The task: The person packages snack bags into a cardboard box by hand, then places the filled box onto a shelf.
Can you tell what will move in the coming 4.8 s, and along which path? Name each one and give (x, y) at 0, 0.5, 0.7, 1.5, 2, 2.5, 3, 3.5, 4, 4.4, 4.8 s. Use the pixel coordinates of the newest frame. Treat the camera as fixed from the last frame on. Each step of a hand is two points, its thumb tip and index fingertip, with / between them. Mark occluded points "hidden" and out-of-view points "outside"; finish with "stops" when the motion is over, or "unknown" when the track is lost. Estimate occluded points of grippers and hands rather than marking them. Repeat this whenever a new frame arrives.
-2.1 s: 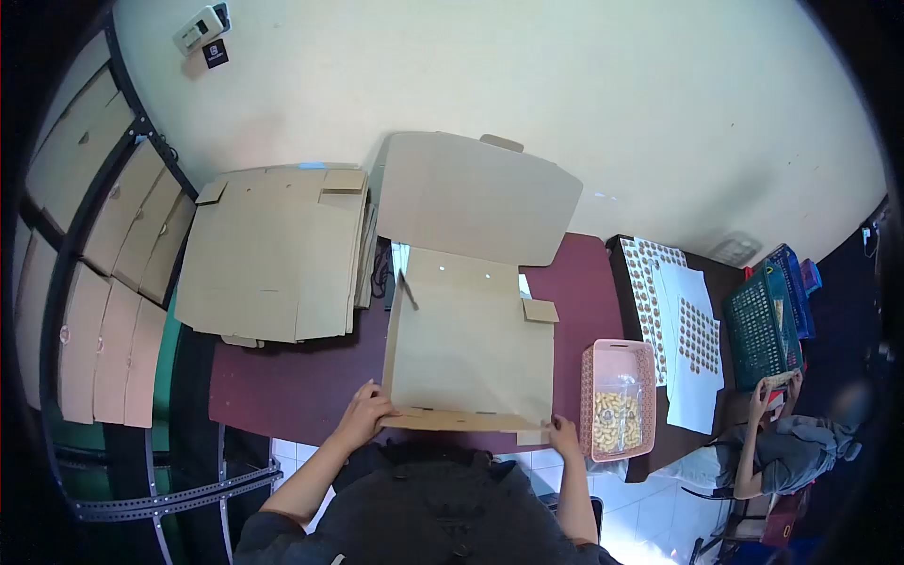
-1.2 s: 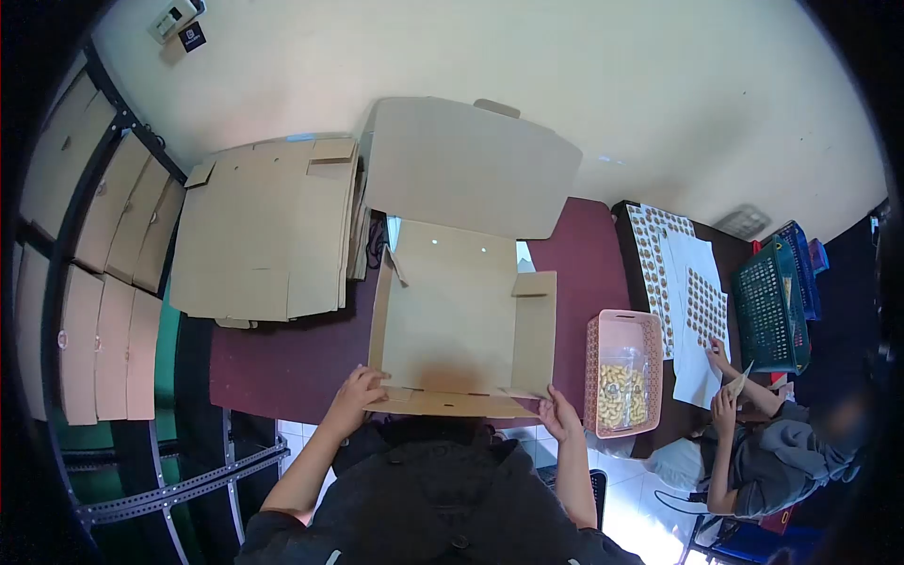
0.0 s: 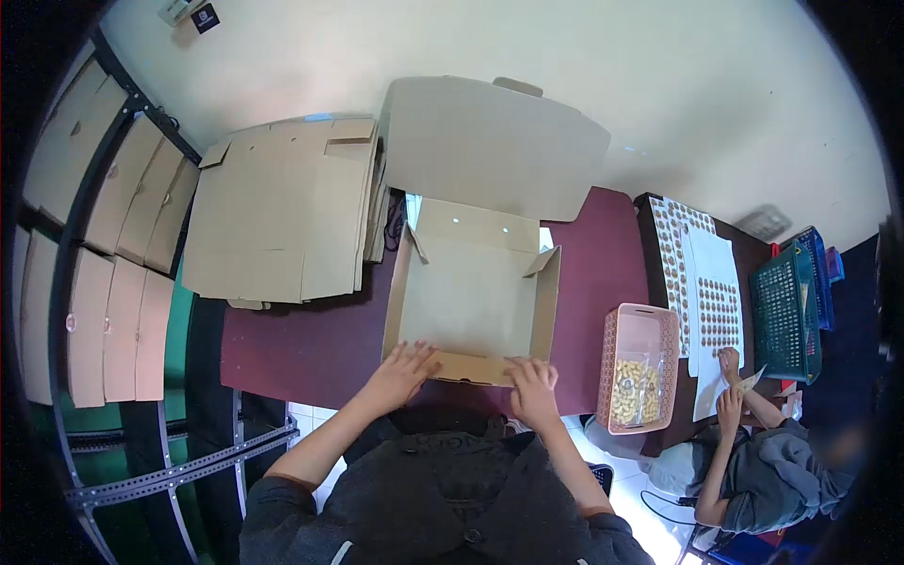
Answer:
cardboard box with hinged lid: (477, 258) (476, 259) (474, 267) (477, 273) (477, 275) (475, 274) (477, 274) (475, 275) (488, 288) (490, 272) (490, 272)
left hand: (422, 385)/(440, 363) (408, 385)/(428, 371) (412, 405)/(432, 384) (413, 262)/(412, 235) (414, 230)/(404, 224) (424, 254)/(406, 236) (424, 279)/(408, 257) (410, 378)/(396, 343) (409, 368)/(401, 324) (536, 363)/(554, 335) (631, 388)/(636, 374)
right hand: (520, 387)/(514, 371) (504, 389)/(491, 377) (500, 401)/(488, 385) (549, 275)/(558, 256) (553, 241)/(552, 245) (534, 263)/(543, 247) (532, 283)/(553, 265) (531, 390)/(546, 375) (527, 429)/(540, 418) (579, 432)/(586, 420) (646, 397)/(661, 387)

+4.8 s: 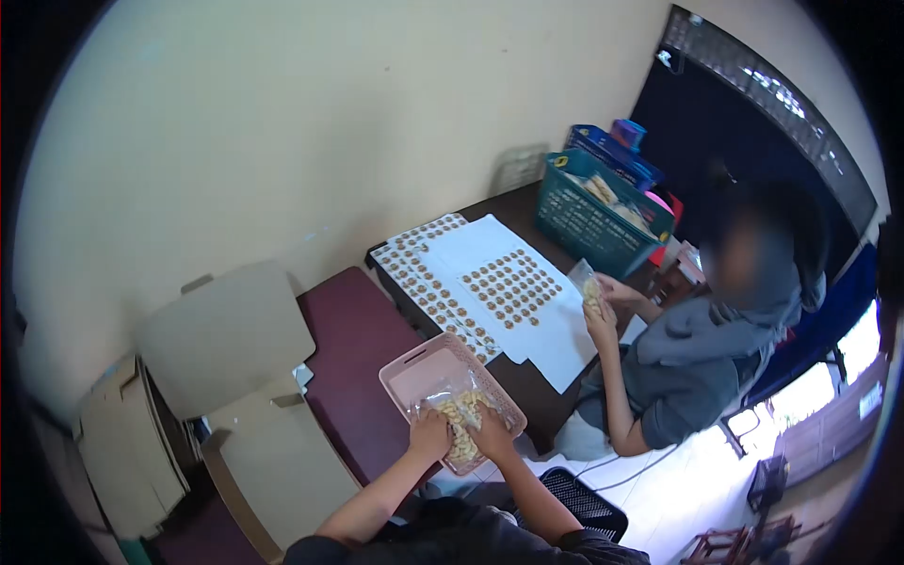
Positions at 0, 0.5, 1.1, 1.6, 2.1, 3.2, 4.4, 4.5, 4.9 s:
clear bag of pale snacks: (456, 424) (453, 422) (381, 413) (261, 471) (224, 464) (242, 495) (234, 514) (240, 514) (259, 528)
left hand: (449, 429)/(445, 413) (443, 424)/(436, 412) (373, 424)/(360, 403) (249, 487)/(234, 466) (207, 477)/(204, 464) (219, 503)/(209, 482) (239, 533)/(208, 517) (247, 535)/(216, 519) (266, 544)/(236, 534)
right hand: (470, 425)/(479, 405) (457, 425)/(463, 409) (397, 421)/(399, 399) (266, 471)/(266, 461) (224, 469)/(227, 448) (234, 497)/(237, 480) (226, 515)/(221, 494) (235, 518)/(230, 497) (247, 527)/(241, 509)

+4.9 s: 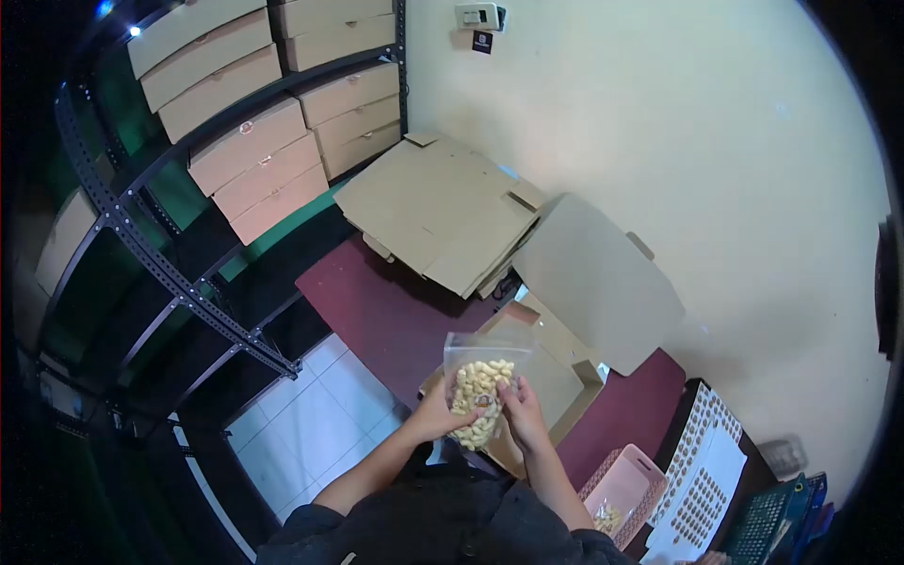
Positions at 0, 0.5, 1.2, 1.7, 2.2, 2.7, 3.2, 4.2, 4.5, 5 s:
clear bag of pale snacks: (480, 393) (507, 399) (544, 402) (534, 412) (538, 414) (516, 378) (510, 380) (521, 379) (529, 381) (541, 397)
left hand: (482, 412)/(469, 373) (509, 408)/(496, 374) (537, 423)/(540, 376) (543, 394)/(547, 387) (525, 366)/(536, 356) (513, 374)/(519, 371) (504, 346)/(511, 364) (515, 361)/(520, 365) (515, 366)/(523, 371) (506, 402)/(526, 366)
right hand: (493, 390)/(500, 374) (522, 406)/(527, 382) (553, 407)/(567, 391) (562, 405)/(556, 406) (569, 421)/(552, 411) (534, 374)/(558, 371) (549, 381)/(531, 381) (537, 375)/(542, 375) (558, 381)/(550, 379) (592, 390)/(580, 386)

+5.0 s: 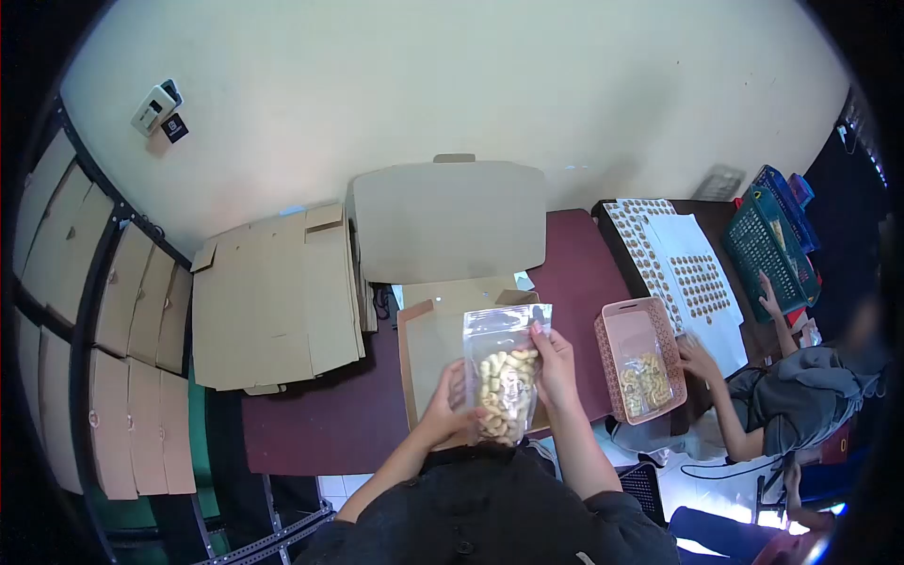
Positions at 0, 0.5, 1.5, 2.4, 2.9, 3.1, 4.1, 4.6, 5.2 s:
clear bag of pale snacks: (506, 376) (467, 371) (470, 369) (476, 382) (454, 412) (460, 415) (450, 386) (443, 401) (459, 412)
left hand: (486, 412)/(466, 362) (470, 379)/(445, 358) (477, 394)/(454, 357) (476, 407)/(464, 370) (444, 396)/(450, 389) (434, 393)/(450, 384) (457, 392)/(455, 377) (429, 392)/(441, 383) (422, 409)/(434, 401)
right hand: (538, 328)/(526, 335) (471, 370)/(479, 349) (479, 367)/(492, 341) (497, 349)/(494, 337) (482, 392)/(475, 392) (495, 392)/(481, 396) (465, 366)/(505, 322) (470, 372)/(466, 381) (495, 400)/(481, 403)

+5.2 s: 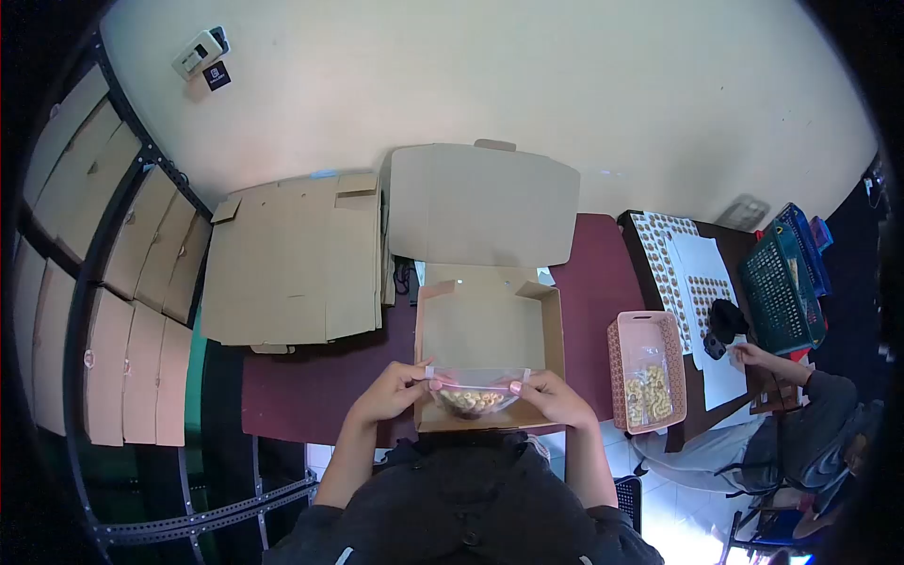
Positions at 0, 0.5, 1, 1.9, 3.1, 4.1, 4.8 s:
clear bag of pale snacks: (475, 394) (474, 387) (485, 350) (472, 366) (479, 381) (474, 389) (474, 352)
left hand: (438, 386)/(451, 380) (437, 371)/(439, 370) (490, 407)/(480, 354) (470, 368)/(452, 333) (477, 401)/(464, 346) (442, 363)/(458, 366) (463, 367)/(460, 339)
right hand: (513, 386)/(497, 388) (513, 384)/(504, 381) (514, 348)/(501, 353) (484, 364)/(484, 353) (509, 348)/(501, 348) (504, 363)/(492, 363) (495, 360)/(490, 350)

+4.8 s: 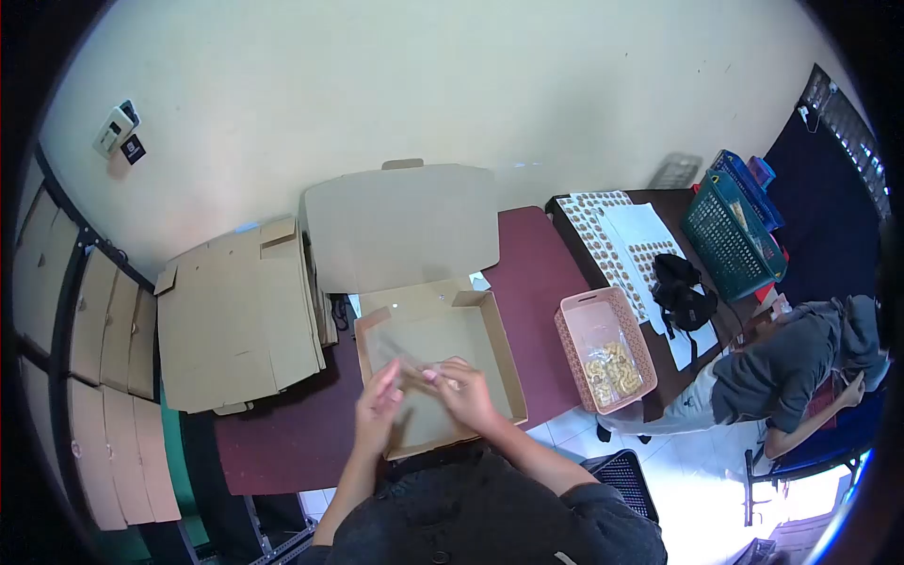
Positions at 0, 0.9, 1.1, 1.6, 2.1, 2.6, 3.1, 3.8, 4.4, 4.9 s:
clear bag of pale snacks: (411, 374) (409, 401) (429, 380) (405, 375) (410, 386) (407, 404) stops
clear bag of pale snacks: (621, 367) (621, 367) (621, 367) (621, 367) (621, 367) (621, 367) (621, 367) (626, 355) (638, 344) (642, 331)
left hand: (401, 391)/(394, 364) (370, 381)/(377, 365) (394, 390)/(375, 363) (417, 395)/(395, 370) (416, 399)/(399, 376) (396, 422)/(382, 401) (399, 439)/(382, 416) (612, 389)/(619, 361) (610, 378)/(603, 369) (643, 345)/(632, 332)
right hand: (432, 378)/(427, 369) (436, 371)/(426, 375) (458, 351)/(448, 351) (433, 374)/(441, 344) (431, 386)/(423, 379) (427, 406)/(424, 392) (435, 405)/(449, 369) (627, 376)/(637, 363) (627, 372)/(648, 350) (653, 345)/(651, 335)

